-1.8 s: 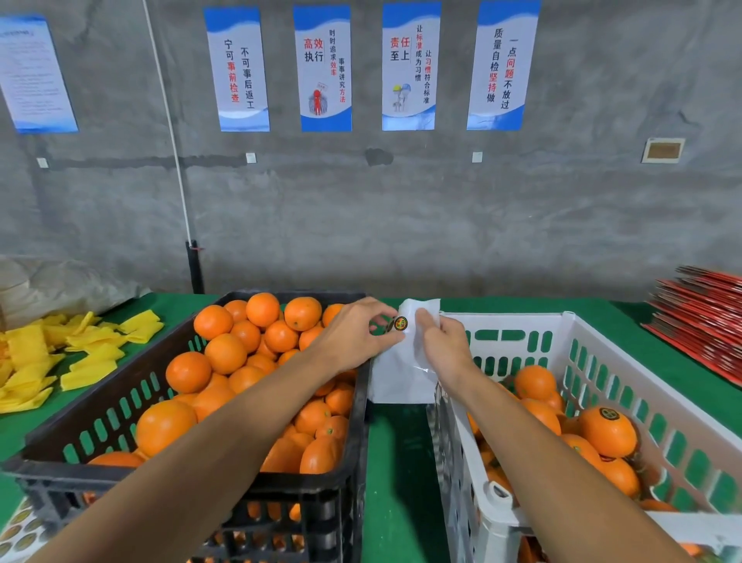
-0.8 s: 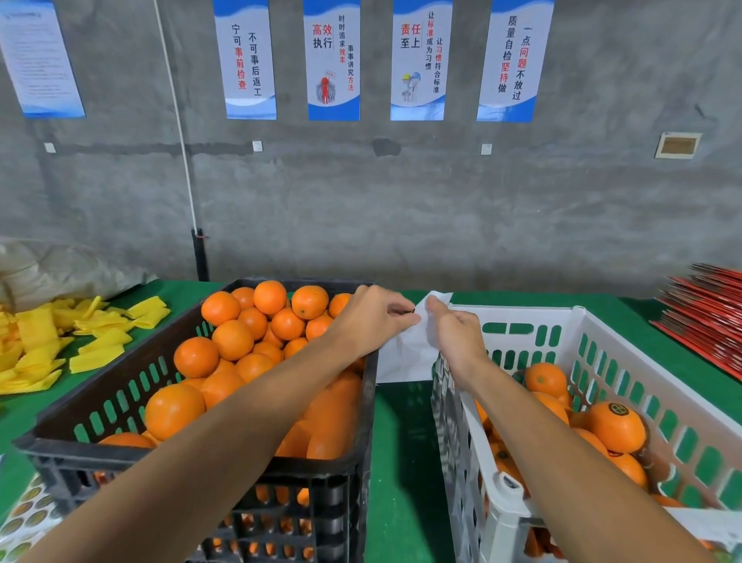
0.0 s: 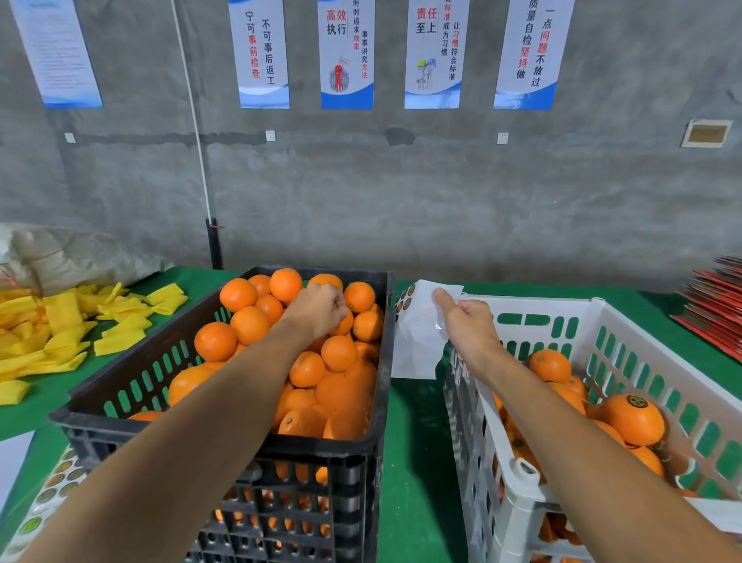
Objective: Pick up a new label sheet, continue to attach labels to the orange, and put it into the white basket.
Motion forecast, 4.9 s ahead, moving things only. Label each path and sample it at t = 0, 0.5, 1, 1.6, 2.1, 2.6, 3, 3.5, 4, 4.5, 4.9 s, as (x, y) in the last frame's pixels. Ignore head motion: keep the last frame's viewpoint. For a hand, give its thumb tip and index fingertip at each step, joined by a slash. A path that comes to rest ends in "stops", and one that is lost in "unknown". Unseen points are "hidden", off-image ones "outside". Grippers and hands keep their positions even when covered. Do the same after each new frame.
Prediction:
orange: (339, 352) (341, 355) (352, 303) (526, 351) hidden hidden hidden hidden hidden hidden hidden
orange: (344, 426) (344, 426) (344, 426) (344, 426) (344, 426) (344, 426) (344, 426) (344, 426) (344, 426) (341, 377) (338, 345)
small round sticker: hidden hidden hidden hidden (426, 290) (404, 293) (387, 295) (367, 298) (352, 405) hidden hidden
left hand: (337, 311)/(337, 317) (352, 345)/(345, 335) (362, 322)/(343, 290) (419, 283)/(421, 264) (431, 298)/(434, 282) (421, 291)/(426, 291) (416, 290)/(421, 293) (353, 296)/(358, 309) (355, 401)/(350, 399) unknown
right hand: (439, 290)/(463, 320) (437, 291)/(460, 321) (433, 293)/(455, 323) (434, 296)/(447, 322) (455, 292)/(467, 299) (451, 295)/(458, 302) (450, 295)/(449, 303) (449, 295)/(448, 303) (448, 296)/(443, 304) (449, 295)/(449, 307) (444, 295)/(449, 305)

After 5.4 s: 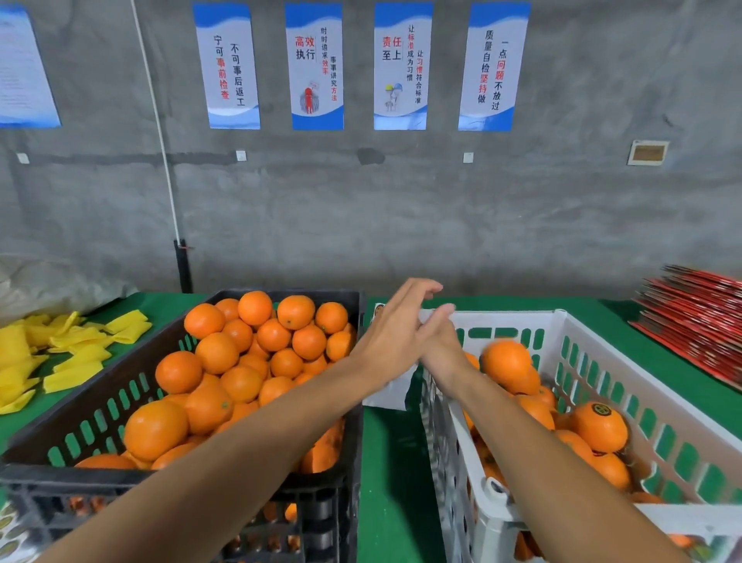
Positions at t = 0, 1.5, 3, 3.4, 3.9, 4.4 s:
white label sheet: (392, 389) (400, 357) (401, 368) (400, 369) stops
orange: (328, 430) (328, 430) (328, 430) (328, 432) (324, 344) (529, 381)
left hand: (448, 309)/(440, 287) (392, 316)/(389, 311) (325, 410)/(327, 405) (328, 427)/(325, 414) (336, 354)/(320, 334) (404, 300)/(393, 287)

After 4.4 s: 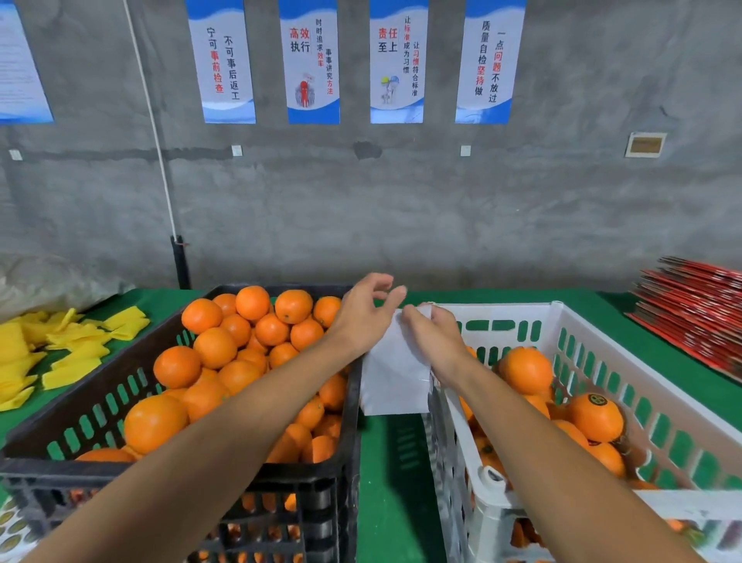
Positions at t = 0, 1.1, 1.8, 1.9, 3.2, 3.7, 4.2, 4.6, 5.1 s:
white label sheet: (395, 366) (401, 343) (399, 346) (399, 347) (395, 351) stops
orange: (307, 412) (307, 412) (307, 412) (307, 412) (307, 412) (307, 412) (305, 413) (304, 414) (323, 349)
left hand: (401, 293)/(390, 280) (392, 303)/(392, 288) (388, 295)/(396, 302) (389, 297)/(394, 305) (314, 371)/(308, 365) unknown
right hand: (403, 310)/(409, 320) (413, 298)/(426, 308) (415, 301)/(424, 312) (412, 302)/(422, 314) (402, 312)/(412, 323) stops

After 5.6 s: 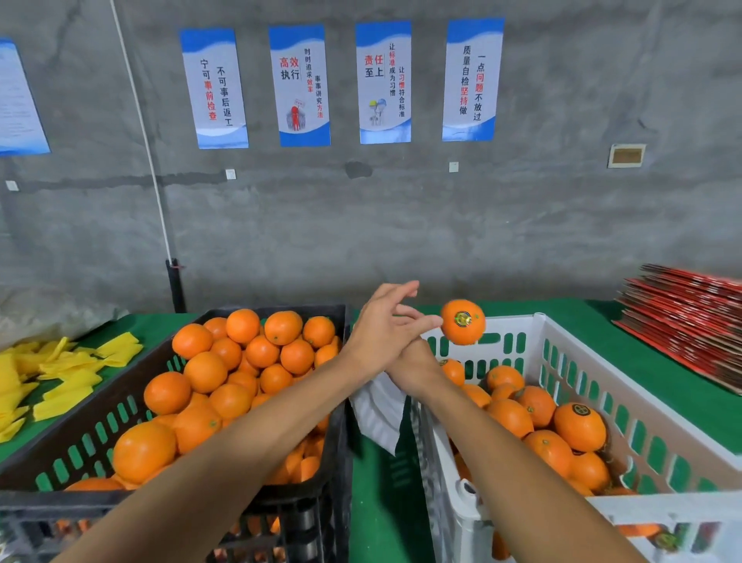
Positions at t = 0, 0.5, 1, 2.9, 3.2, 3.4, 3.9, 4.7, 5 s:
white label sheet: (380, 409) (389, 369) (391, 383) (385, 387) (385, 388) (385, 387) (374, 381) (376, 373) (377, 375)
orange: (279, 423) (279, 423) (279, 423) hidden (288, 422) (312, 360) (386, 305) (478, 368) (478, 368)
small round sticker: hidden (377, 320) hidden hidden hidden hidden (386, 288) hidden hidden
left hand: (437, 319)/(419, 283) (376, 336)/(376, 317) (377, 332)/(380, 328) unknown
right hand: (377, 345)/(370, 331) (390, 342)/(386, 322) (389, 324)/(378, 330) (388, 333)/(377, 336) (388, 333)/(377, 338) (387, 331)/(377, 337) (387, 331)/(377, 339) (398, 325)/(391, 340) (392, 323)/(383, 324)

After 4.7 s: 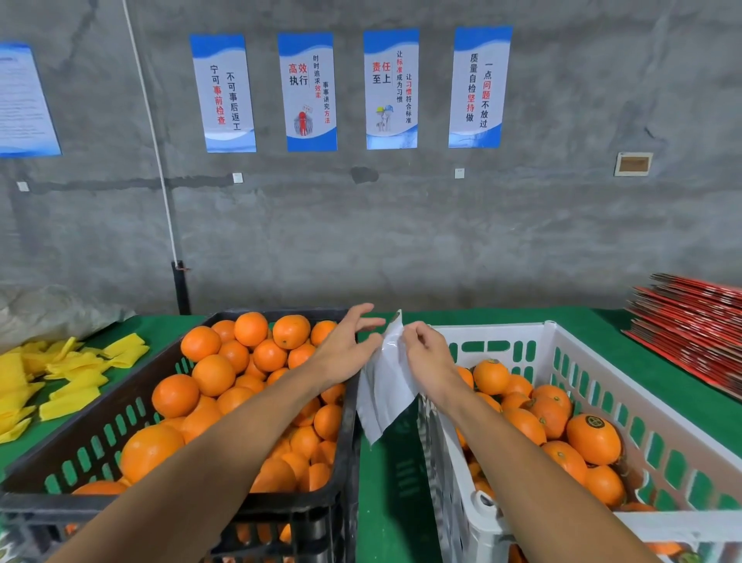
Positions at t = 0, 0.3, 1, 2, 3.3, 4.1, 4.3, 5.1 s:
white label sheet: (386, 380) (387, 382) (390, 388) (387, 387) (387, 402) (388, 407) (389, 406) (395, 374)
orange: (291, 331) (291, 331) (291, 331) (291, 331) (294, 329) (288, 332) (305, 310) (504, 386)
left hand: (379, 336)/(373, 305) (395, 336)/(402, 315) (386, 325)/(394, 322) (286, 334)/(290, 311) (293, 329)/(275, 317) (304, 343)/(277, 322) (325, 321)/(295, 307) (414, 334)/(403, 306)
right hand: (408, 331)/(401, 345) (403, 329)/(393, 330) (402, 328)/(390, 338) (396, 339)/(391, 351) (393, 342)/(387, 357) (390, 345)/(383, 360) (389, 345)/(383, 360) (427, 324)/(416, 336)

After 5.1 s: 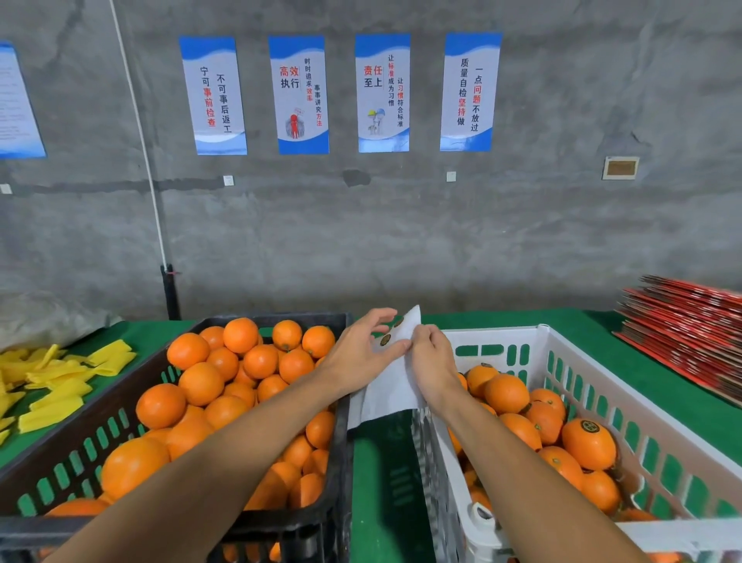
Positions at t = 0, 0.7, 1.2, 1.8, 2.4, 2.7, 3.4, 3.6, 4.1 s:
white label sheet: (388, 381) (389, 375) (393, 379) (385, 388) (385, 392) (386, 395) (385, 400) (388, 387) (389, 374)
orange: hidden hidden (321, 429) (321, 429) (316, 412) (313, 404) (488, 387) hidden hidden
small round sticker: (385, 339) (371, 327) (362, 318) hidden hidden hidden hidden hidden hidden
left hand: (408, 340)/(396, 311) (392, 330)/(395, 322) (355, 316)/(358, 323) (312, 399)/(311, 402) unknown
right hand: (420, 329)/(410, 341) (406, 328)/(396, 338) (405, 334)/(404, 348) (403, 337)/(400, 353) (402, 337)/(399, 355) (400, 338)/(396, 355) (402, 339)/(399, 355) (416, 336)/(410, 349) (417, 335)/(414, 347)

